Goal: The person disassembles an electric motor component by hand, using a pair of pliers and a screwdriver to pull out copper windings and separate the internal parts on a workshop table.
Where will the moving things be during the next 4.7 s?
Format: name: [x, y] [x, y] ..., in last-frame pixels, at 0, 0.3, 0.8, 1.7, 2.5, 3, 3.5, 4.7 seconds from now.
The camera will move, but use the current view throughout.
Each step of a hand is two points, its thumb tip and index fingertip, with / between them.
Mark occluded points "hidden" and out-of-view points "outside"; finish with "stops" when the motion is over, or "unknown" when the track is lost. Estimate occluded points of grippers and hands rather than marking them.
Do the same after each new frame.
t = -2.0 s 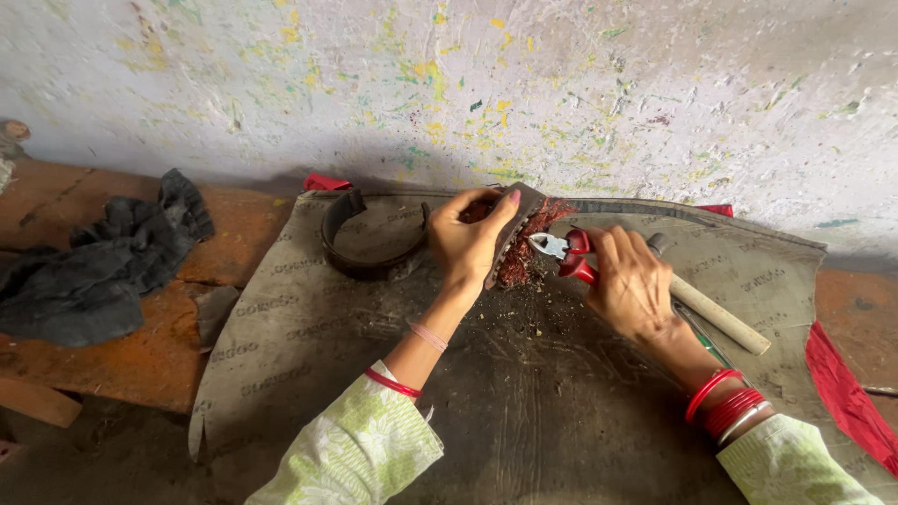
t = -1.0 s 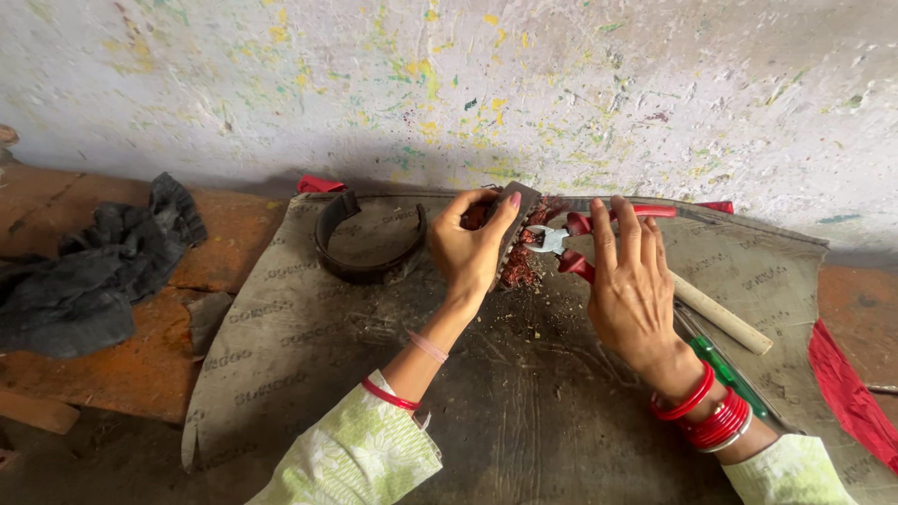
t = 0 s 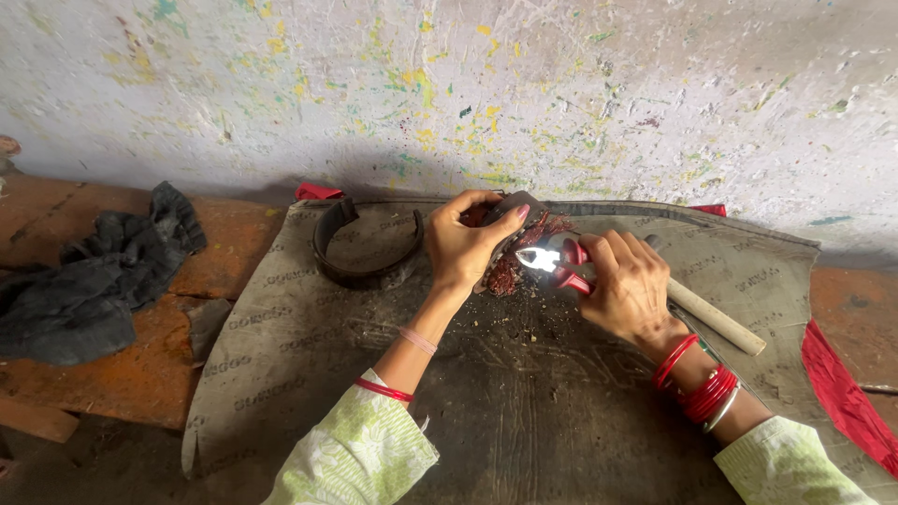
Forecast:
motor stator with copper windings: [509, 240] [510, 242] [511, 240] [510, 241] [519, 244] [526, 257] [527, 253] [520, 245]
red-handled pliers: [574, 267] [572, 270] [573, 262] [575, 294] [578, 299] [586, 314] [589, 316] [574, 303]
left hand: [522, 214]/[508, 203] [524, 215]/[512, 205] [520, 212]/[508, 202] [514, 212]/[503, 195] [517, 212]/[517, 207] [544, 232]/[538, 223] [543, 230]/[537, 221] [527, 209]/[523, 204]
right hand: [564, 268]/[584, 245] [587, 265]/[592, 244] [581, 281]/[589, 227] [580, 310]/[584, 329] [586, 313]/[602, 337] [594, 324]/[600, 347] [587, 343]/[584, 342] [558, 323]/[564, 330]

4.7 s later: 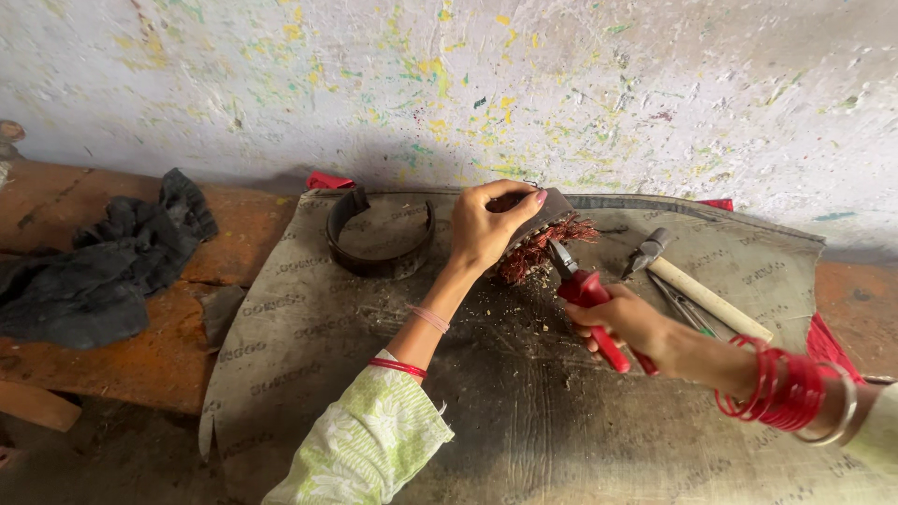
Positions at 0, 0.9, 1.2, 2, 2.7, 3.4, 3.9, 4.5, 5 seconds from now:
motor stator with copper windings: [535, 233] [535, 231] [536, 230] [536, 228] [550, 242] [539, 253] [524, 249] stops
red-handled pliers: [585, 292] [582, 292] [582, 288] [582, 285] [591, 280] [639, 272] [605, 293] [597, 298] [597, 298]
left hand: [543, 198]/[538, 193] [544, 196]/[539, 195] [541, 196]/[537, 196] [543, 196]/[540, 194] [549, 195]/[550, 206] [527, 201]/[528, 204] [509, 197]/[508, 198] [513, 193]/[515, 190] [529, 203]/[531, 203]
right hand: [569, 311]/[574, 319] [556, 343]/[574, 329] [553, 334]/[578, 335] [562, 345]/[576, 337] [563, 325]/[569, 322] [625, 288]/[604, 299] [578, 315]/[605, 282] [719, 302]/[721, 299] [687, 322]/[694, 316]

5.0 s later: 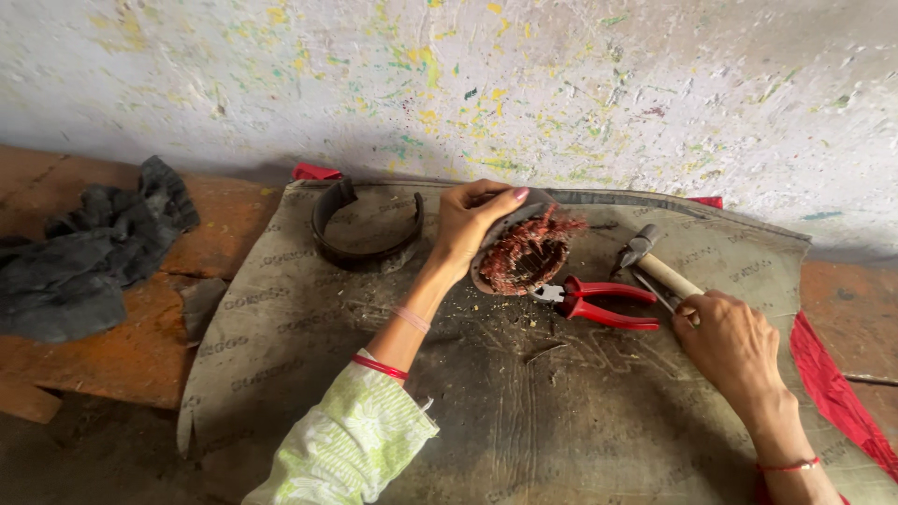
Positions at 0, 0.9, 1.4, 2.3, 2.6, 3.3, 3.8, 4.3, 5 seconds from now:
green-handled screwdriver: [675, 314] [620, 266] [620, 265] [628, 265] [635, 275] [596, 289] [627, 263] [624, 261] [607, 237]
left hand: [519, 197]/[522, 197] [499, 191]/[500, 186] [505, 190]/[506, 187] [511, 193]/[511, 195] [517, 196]/[510, 208] [515, 192]/[509, 204] [509, 190]/[507, 200] [508, 192]/[506, 195] [524, 187]/[518, 206]
right hand: [676, 318]/[684, 311] [601, 255]/[592, 239] [595, 258]/[587, 239] [604, 261]/[588, 246] [619, 269]/[590, 251] [578, 271]/[566, 266] [600, 263]/[580, 239] [593, 264]/[578, 240] [583, 245]/[591, 200]

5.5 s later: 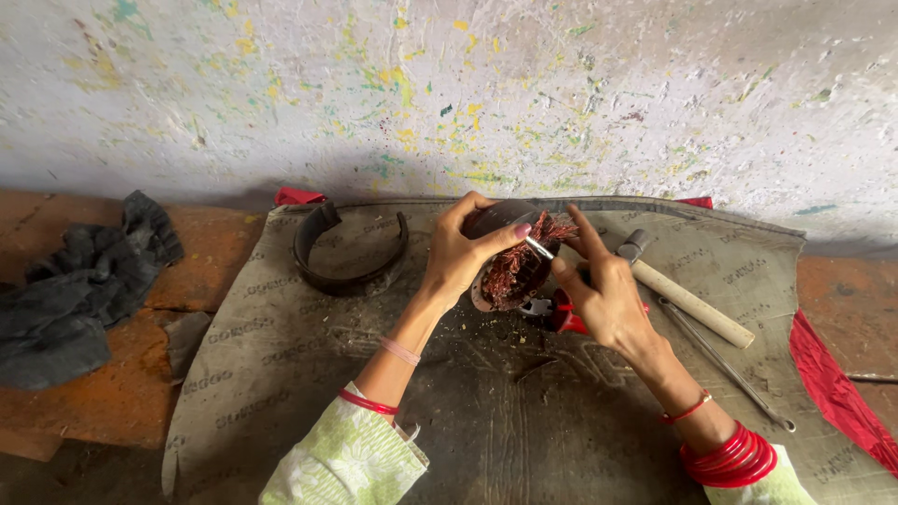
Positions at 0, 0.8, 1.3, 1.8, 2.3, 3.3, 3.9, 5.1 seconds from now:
motor stator with copper windings: [511, 255] [513, 255] [547, 277] [517, 259] [512, 265] [509, 264] [496, 251] [513, 258]
green-handled screwdriver: [581, 279] [577, 281] [599, 235] [613, 297] stops
left hand: [523, 234]/[507, 225] [526, 228]/[520, 220] [562, 276]/[541, 233] [527, 236]/[521, 213] [518, 225]/[520, 218] [505, 220]/[510, 216] [468, 200]/[476, 208] [501, 212]/[499, 212]
right hand: [559, 264]/[579, 207] [546, 254]/[568, 226] [603, 198]/[577, 217] [594, 214]/[588, 208] [536, 272]/[539, 243] [534, 269]/[558, 228] [512, 284]/[511, 250] [510, 290]/[523, 274]

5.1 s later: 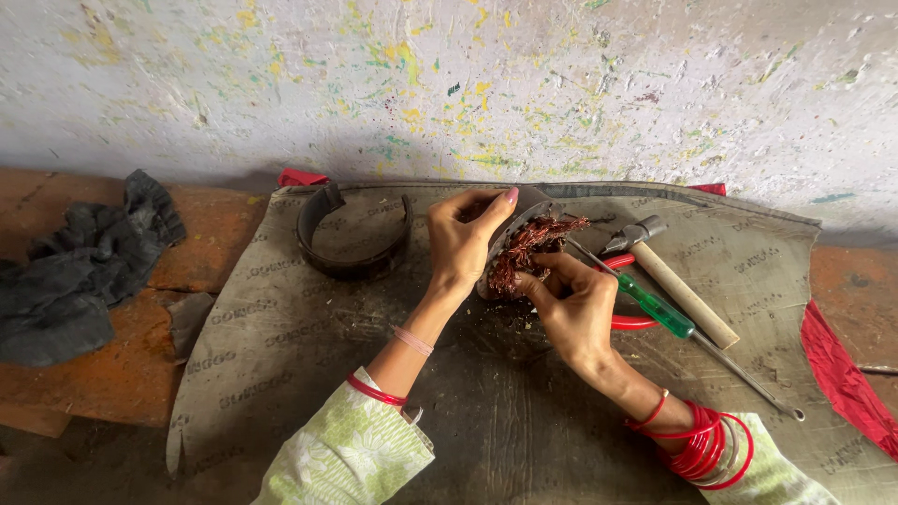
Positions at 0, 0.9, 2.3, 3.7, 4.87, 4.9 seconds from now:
left hand: [510, 197]/[509, 197] [518, 205]/[518, 203] [527, 212]/[523, 208] stops
right hand: [518, 278]/[531, 262] [529, 268]/[537, 264] [543, 253]/[558, 203] [539, 240]/[559, 208] [575, 245]/[572, 235] [571, 252]/[567, 240]

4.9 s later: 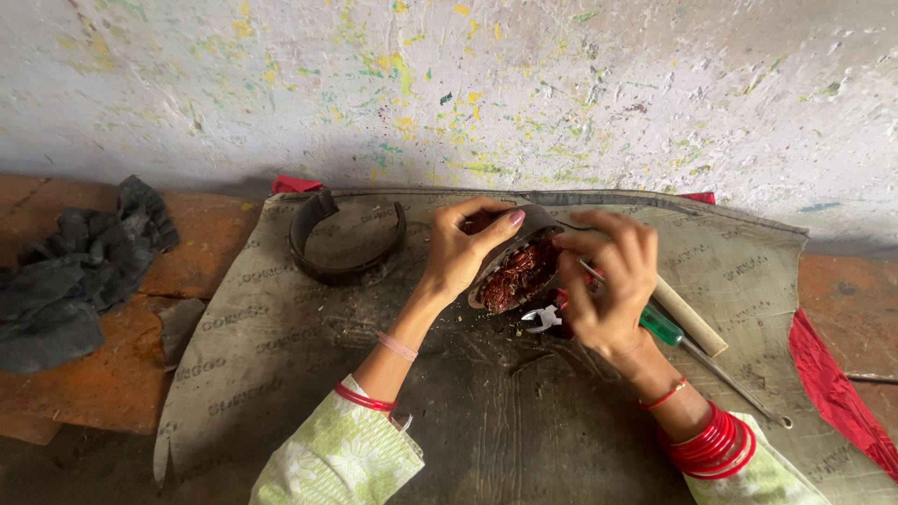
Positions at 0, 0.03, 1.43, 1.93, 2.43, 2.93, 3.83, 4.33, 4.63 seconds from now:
left hand: [519, 220]/[518, 215] [520, 220]/[519, 214] [512, 216]/[512, 213] [495, 209]/[501, 209] [503, 219]/[507, 212] [514, 226]/[518, 218] [507, 221]/[510, 213] stops
right hand: [566, 249]/[563, 240] [562, 257]/[558, 244] [508, 295]/[515, 269] [533, 290]/[540, 281] [525, 273]/[546, 223] [528, 274]/[549, 215] [565, 278]/[568, 285] [486, 311]/[525, 304] [482, 310]/[519, 309]

